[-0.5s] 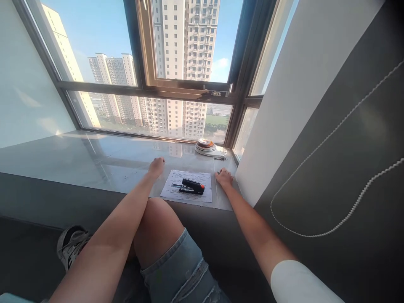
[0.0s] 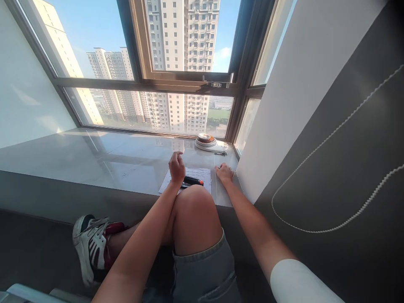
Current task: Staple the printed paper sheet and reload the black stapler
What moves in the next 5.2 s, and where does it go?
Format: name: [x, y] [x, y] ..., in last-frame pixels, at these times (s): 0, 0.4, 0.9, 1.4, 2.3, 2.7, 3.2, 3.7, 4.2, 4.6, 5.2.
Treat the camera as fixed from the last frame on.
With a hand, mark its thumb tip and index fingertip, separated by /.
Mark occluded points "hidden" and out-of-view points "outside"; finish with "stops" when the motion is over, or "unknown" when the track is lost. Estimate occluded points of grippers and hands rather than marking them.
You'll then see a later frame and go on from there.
black stapler: [193, 182] [193, 182] [193, 182] [191, 180] [194, 176] [193, 176] [194, 176] [193, 176] [193, 175] [192, 175] [210, 161]
strip of staples: [181, 154] [178, 156] [184, 160] [177, 170] [181, 173] [180, 174] [180, 175] [177, 175] [178, 175] hidden hidden
left hand: [177, 155]/[183, 153] [178, 151]/[178, 151] [185, 161]/[186, 160] [178, 167]/[180, 170] [181, 173]/[183, 173] [181, 174]/[182, 175] [179, 175]/[182, 175] [175, 176]/[177, 172] [178, 176]/[176, 174] [185, 178]/[185, 169] [170, 173]/[166, 174]
right hand: [217, 166]/[219, 168] [218, 165]/[219, 168] [224, 163]/[220, 166] [193, 187]/[192, 177] [194, 180]/[194, 175] [194, 180]/[194, 175] [194, 180]/[194, 175] [194, 180]/[194, 175] [193, 179]/[193, 175] [193, 179]/[192, 174] [212, 163]/[212, 157]

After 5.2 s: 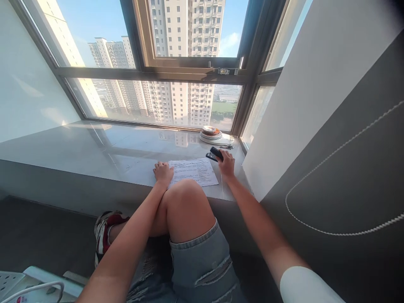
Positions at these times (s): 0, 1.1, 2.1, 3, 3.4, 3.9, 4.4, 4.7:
black stapler: [215, 154] [218, 158] [212, 160] stops
right hand: [217, 156]/[217, 150] [219, 160]/[219, 155] [216, 161]/[208, 156] stops

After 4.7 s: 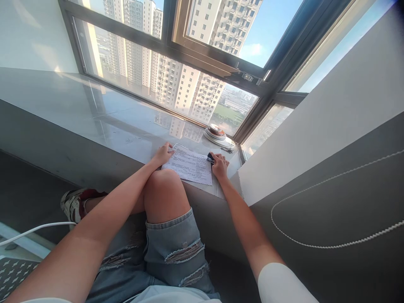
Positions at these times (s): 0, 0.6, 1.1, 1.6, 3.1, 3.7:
black stapler: [212, 158] [211, 159] [208, 154] [210, 166] [205, 166] [179, 157]
printed paper sheet: [189, 165] [190, 164] [189, 166] [191, 169] [192, 171] [166, 162]
left hand: [173, 151]/[172, 148] [173, 152]/[172, 148] [173, 155]/[171, 149] [170, 147]/[170, 148] [172, 145]/[171, 145] [158, 140]/[161, 141]
right hand: [217, 161]/[210, 152] [215, 163]/[208, 154] [210, 158]/[211, 146] [212, 170]/[212, 158] [206, 160]/[205, 156] [181, 150]/[179, 144]

